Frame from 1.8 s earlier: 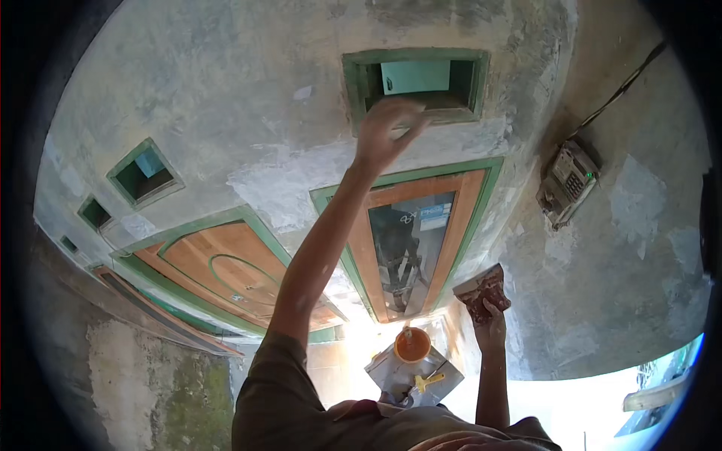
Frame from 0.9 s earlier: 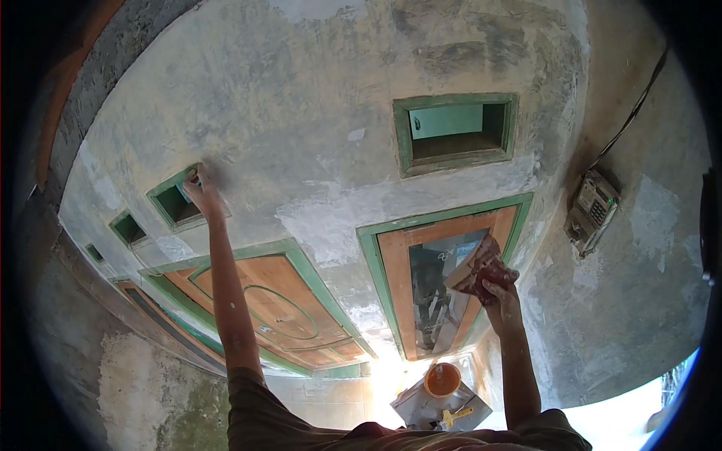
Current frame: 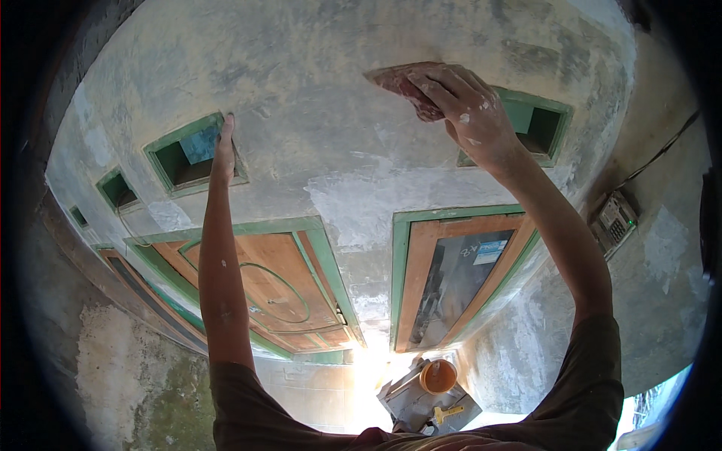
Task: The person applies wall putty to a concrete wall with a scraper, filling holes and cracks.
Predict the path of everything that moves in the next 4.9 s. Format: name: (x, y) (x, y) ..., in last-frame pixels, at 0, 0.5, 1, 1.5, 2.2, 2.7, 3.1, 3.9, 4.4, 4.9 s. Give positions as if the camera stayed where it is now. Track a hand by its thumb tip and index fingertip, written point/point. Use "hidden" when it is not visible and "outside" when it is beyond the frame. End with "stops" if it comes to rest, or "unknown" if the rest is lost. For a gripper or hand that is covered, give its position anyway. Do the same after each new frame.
red putty scraper: (413, 86) (396, 41) (404, 85) outside (398, 34) (447, 35) (439, 39) (441, 8) outside (427, 189)
right hand: (438, 103)/(421, 81) (417, 59)/(397, 34) (420, 108)/(406, 82) (398, 16)/outside (425, 47)/(408, 30) (463, 55)/(451, 32) (450, 69)/(442, 38) (457, 20)/(436, 1) (432, 14)/outside (450, 173)/(441, 168)

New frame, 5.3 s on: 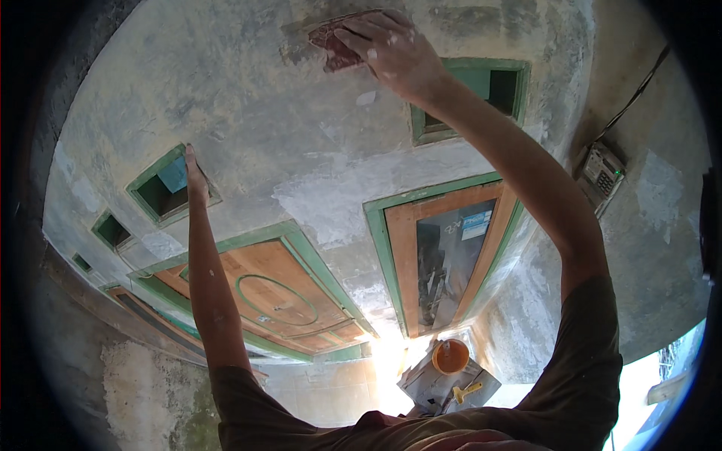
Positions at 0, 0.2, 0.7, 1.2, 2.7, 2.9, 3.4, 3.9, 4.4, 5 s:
red putty scraper: (344, 41) (357, 70) (341, 37) (356, 166) (310, 164) (297, 117) (337, 200) (322, 162) (419, 269) (481, 332)
right hand: (362, 60)/(336, 41) (367, 91)/(354, 68) (359, 48)/(345, 29) (371, 172)/(354, 161) (330, 176)/(311, 160) (314, 137)/(293, 119) (350, 212)/(337, 195) (341, 172)/(320, 159) (420, 277)/(421, 272) (485, 333)/(485, 338)

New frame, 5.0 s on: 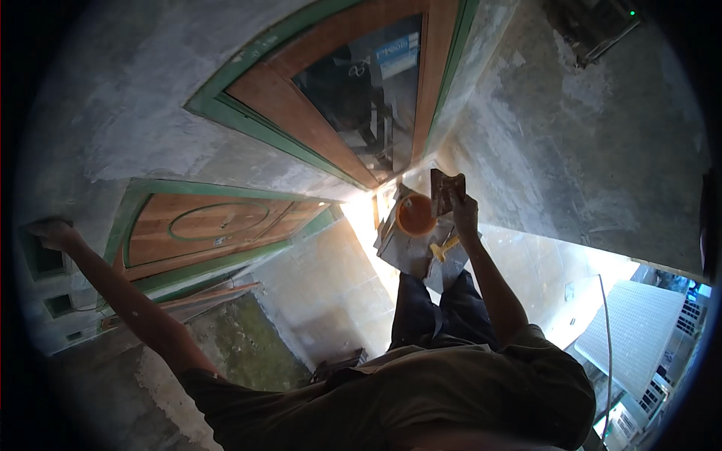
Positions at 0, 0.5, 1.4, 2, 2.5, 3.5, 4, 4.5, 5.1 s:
red putty scraper: (443, 191) (439, 209) (416, 226) (413, 228) (429, 224) (344, 183) (241, 229) (182, 271) (108, 263)
left hand: (35, 223)/(34, 222) (167, 241)/(145, 233) (408, 234)/(408, 234) (406, 235)/(403, 235) (409, 237)/(406, 237) (357, 203)/(364, 199) (240, 259)/(230, 248) (190, 287)/(189, 274) (116, 280)/(115, 272)
right hand: (448, 192)/(450, 196) (449, 208)/(448, 206) (420, 229)/(420, 230) (417, 223)/(417, 224) (437, 222)/(435, 218) (370, 201)/(366, 194) outside outside outside

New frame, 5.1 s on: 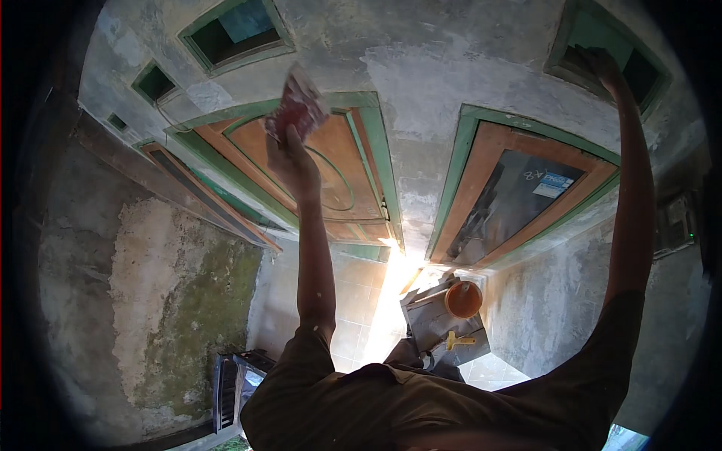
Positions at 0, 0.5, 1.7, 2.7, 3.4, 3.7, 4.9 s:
red putty scraper: (297, 109) (320, 42) (272, 50) (316, 47) (365, 52) (380, 79) (289, 28)
left hand: (289, 126)/(290, 121) (332, 69)/(327, 46) (267, 70)/(267, 66) (291, 52)/(290, 50) (352, 88)/(361, 69) (355, 93)/(366, 84) (287, 68)/(293, 40)
right hand: (585, 58)/(573, 44) (584, 58)/(574, 46) (572, 53)/(579, 53) stops

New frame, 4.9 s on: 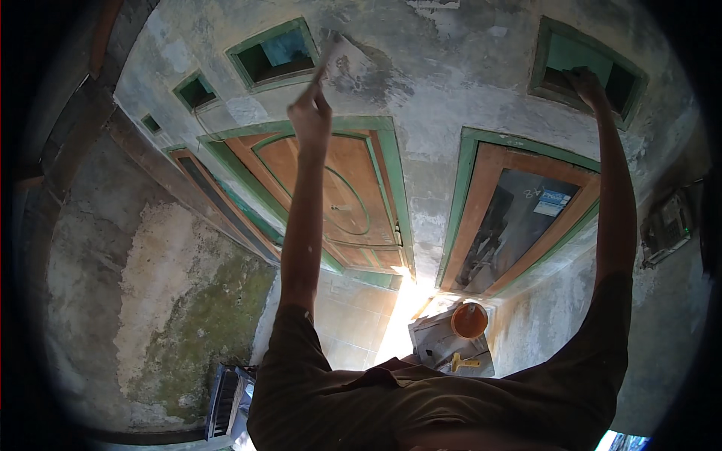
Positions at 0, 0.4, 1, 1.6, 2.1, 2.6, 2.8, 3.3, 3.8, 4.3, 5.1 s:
red putty scraper: (326, 59) (374, 89) (355, 74) (352, 57) (333, 43) outside outside outside outside outside hidden
left hand: (323, 92)/(329, 68) (369, 116)/(377, 93) (355, 107)/(363, 80) (349, 90)/(359, 63) (335, 62)/(338, 41) outside outside outside outside outside unknown

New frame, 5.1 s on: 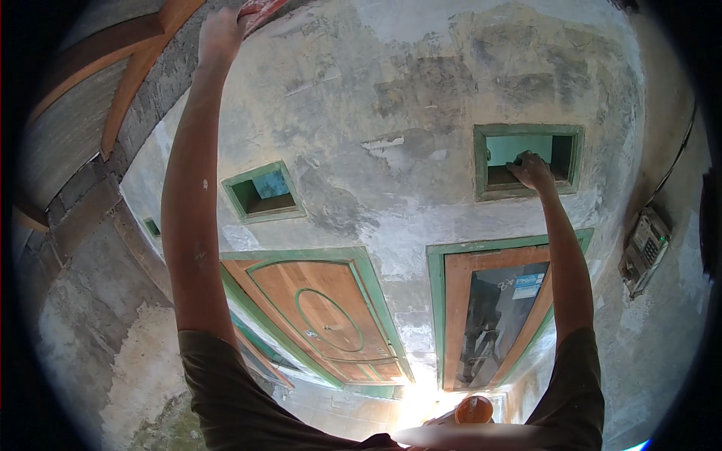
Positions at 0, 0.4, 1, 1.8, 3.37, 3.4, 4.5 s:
red putty scraper: (259, 11) (277, 19) (297, 48) (300, 81) (280, 28) (281, 26) (285, 43)
left hand: (249, 16)/(246, 9) (260, 40)/(260, 36) (273, 75)/(278, 62) (274, 90)/(278, 80) (260, 51)/(264, 44) (259, 45)/(262, 39) (291, 70)/(293, 51)

